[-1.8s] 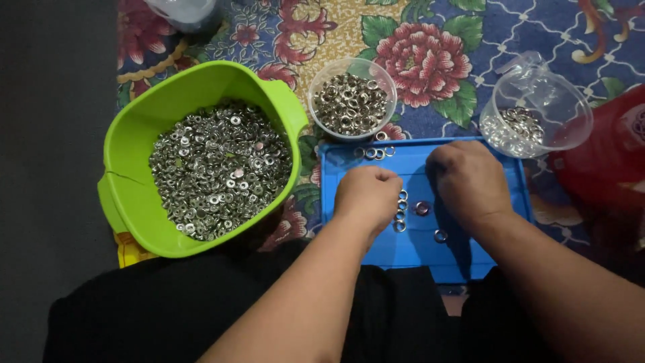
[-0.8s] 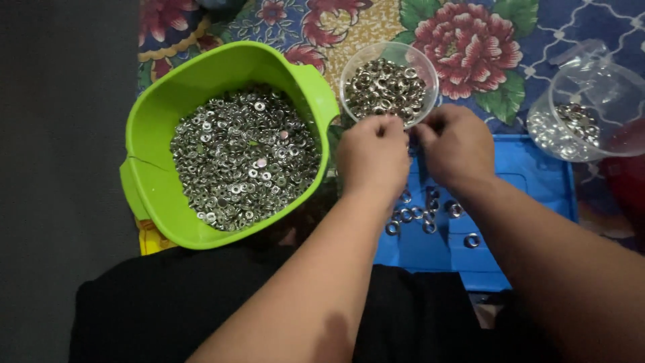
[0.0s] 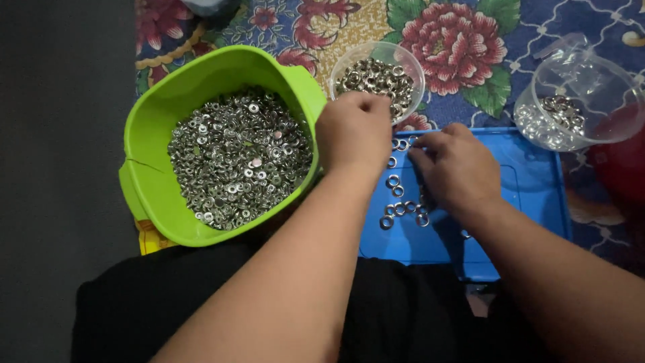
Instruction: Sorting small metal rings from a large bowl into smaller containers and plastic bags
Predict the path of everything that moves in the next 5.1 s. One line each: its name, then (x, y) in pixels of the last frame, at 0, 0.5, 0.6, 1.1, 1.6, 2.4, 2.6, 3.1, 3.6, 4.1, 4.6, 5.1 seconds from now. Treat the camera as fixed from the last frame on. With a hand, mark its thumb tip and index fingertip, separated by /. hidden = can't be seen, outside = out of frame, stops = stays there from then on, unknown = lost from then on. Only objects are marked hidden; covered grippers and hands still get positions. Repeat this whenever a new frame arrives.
left hand: (379, 103)/(382, 108) (392, 152)/(396, 151) (398, 150)/(401, 151) (413, 150)/(410, 155) (415, 202)/(403, 189) (408, 212)/(416, 209) (430, 204)/(423, 187) (409, 208)/(409, 190) (428, 212)/(430, 204) (402, 208)/(400, 193) (419, 206)/(419, 195) (410, 200)/(413, 194)
right hand: (417, 157)/(418, 147) (426, 153)/(427, 152) (427, 153)/(433, 145) (426, 155)/(424, 150) (603, 98)/(600, 87) (445, 210)/(442, 207) (446, 203)/(441, 186) (469, 217)/(474, 186) (450, 216)/(444, 204) (481, 195)/(463, 172) (446, 197)/(441, 187) (454, 208)/(439, 186)

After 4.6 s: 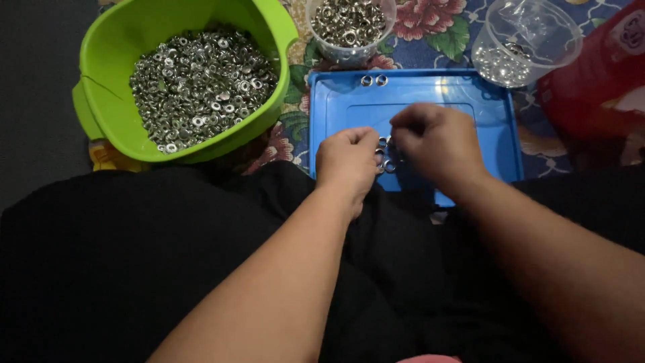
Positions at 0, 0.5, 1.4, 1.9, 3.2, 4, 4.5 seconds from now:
handful of metal rings: hidden (368, 149) (376, 157) (381, 167) (379, 152) (360, 131) hidden
left hand: (374, 138)/(374, 135) (366, 132)/(369, 133) (372, 141)/(369, 135) (384, 142)/(383, 141) (378, 127)/(379, 131) (350, 104)/(354, 111) outside/(325, 1)
right hand: (397, 136)/(393, 127) (404, 149)/(392, 129) (395, 179)/(397, 155) (397, 140)/(395, 132) (393, 140)/(390, 128) (399, 128)/(401, 121) (377, 165)/(351, 148)

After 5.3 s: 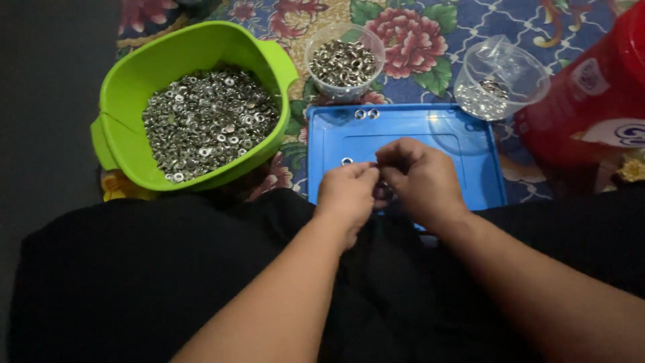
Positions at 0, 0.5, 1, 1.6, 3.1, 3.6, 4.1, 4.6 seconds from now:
left hand: (382, 171)/(385, 167) (374, 170)/(366, 156) (371, 171)/(363, 155) (368, 164)/(357, 156) (331, 83)/(334, 79) (371, 162)/(375, 156) (369, 173)/(363, 163) (320, 83)/(323, 85)
right hand: (384, 174)/(374, 160) (379, 175)/(364, 161) (378, 180)/(357, 160) (376, 177)/(367, 151) (391, 190)/(386, 180) (387, 174)/(389, 168) (391, 167)/(382, 157) (397, 185)/(390, 184)

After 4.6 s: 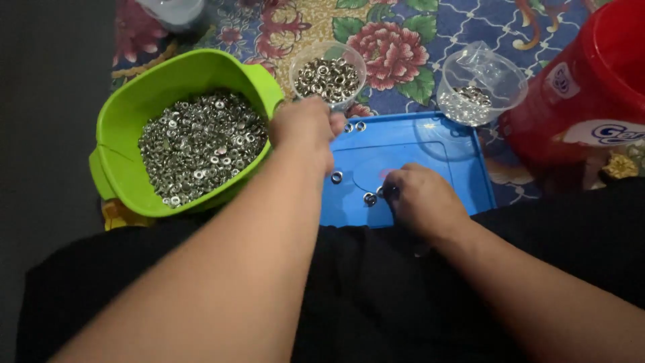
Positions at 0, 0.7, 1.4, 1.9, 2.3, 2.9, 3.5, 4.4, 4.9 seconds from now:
left hand: (312, 103)/(316, 104) (384, 180)/(381, 173) (383, 182)/(379, 180) (352, 164)/(357, 168) (329, 111)/(330, 110) (385, 180)/(384, 176) (378, 174)/(383, 175) (329, 124)/(331, 121) (346, 128)/(353, 131)
right hand: (394, 195)/(387, 194) (388, 175)/(390, 167) (382, 189)/(377, 175) (394, 189)/(394, 168) (394, 205)/(391, 197) (399, 197)/(403, 187) (381, 186)/(377, 175) (383, 199)/(377, 199) (384, 181)/(381, 163)

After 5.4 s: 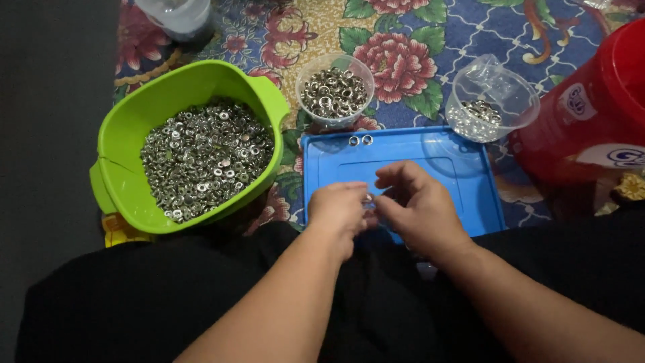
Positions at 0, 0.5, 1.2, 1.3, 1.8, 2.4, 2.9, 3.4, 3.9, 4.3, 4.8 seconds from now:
silver metal ring: (345, 195) (345, 195) (345, 195) (345, 195) hidden hidden (353, 193) (355, 199) (356, 205) (357, 209) hidden
left hand: (364, 192)/(366, 181) (310, 86)/(321, 90) (378, 207)/(378, 197) (377, 208)/(377, 201) (361, 194)/(361, 196) (335, 144)/(333, 151) (326, 98)/(327, 98) (354, 202)/(356, 196) (337, 206)/(346, 204) (348, 208)/(354, 209) (354, 213)/(364, 205)
right hand: (379, 203)/(377, 175) (383, 235)/(379, 223) (385, 204)/(380, 184) (384, 205)/(379, 185) (379, 218)/(366, 192) (362, 235)/(338, 223) (367, 209)/(358, 204) (380, 213)/(372, 216) (372, 212)/(362, 197) (372, 234)/(366, 232) (374, 217)/(368, 207)

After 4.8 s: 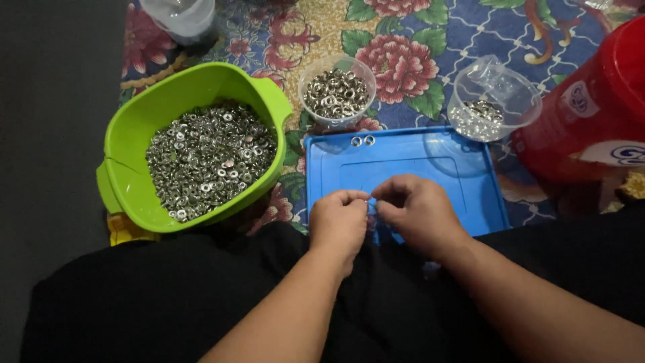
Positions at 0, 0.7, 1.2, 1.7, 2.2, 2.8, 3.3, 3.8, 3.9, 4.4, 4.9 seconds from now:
left hand: (360, 206)/(370, 199) (369, 199)/(369, 200) (336, 142)/(343, 141) (335, 126)/(343, 124) (354, 161)/(359, 148) (366, 161)/(366, 151) (365, 155)/(373, 155) (370, 210)/(364, 196) (377, 222)/(366, 202) (366, 202)/(366, 199) (372, 196)/(371, 195)
right hand: (380, 210)/(374, 200) (386, 202)/(377, 189) (382, 171)/(366, 154) (368, 164)/(350, 149) (378, 159)/(359, 148) (377, 160)/(369, 146) (379, 155)/(365, 138) (376, 184)/(369, 174) (374, 185)/(373, 181) (381, 201)/(376, 199) (380, 207)/(373, 187)

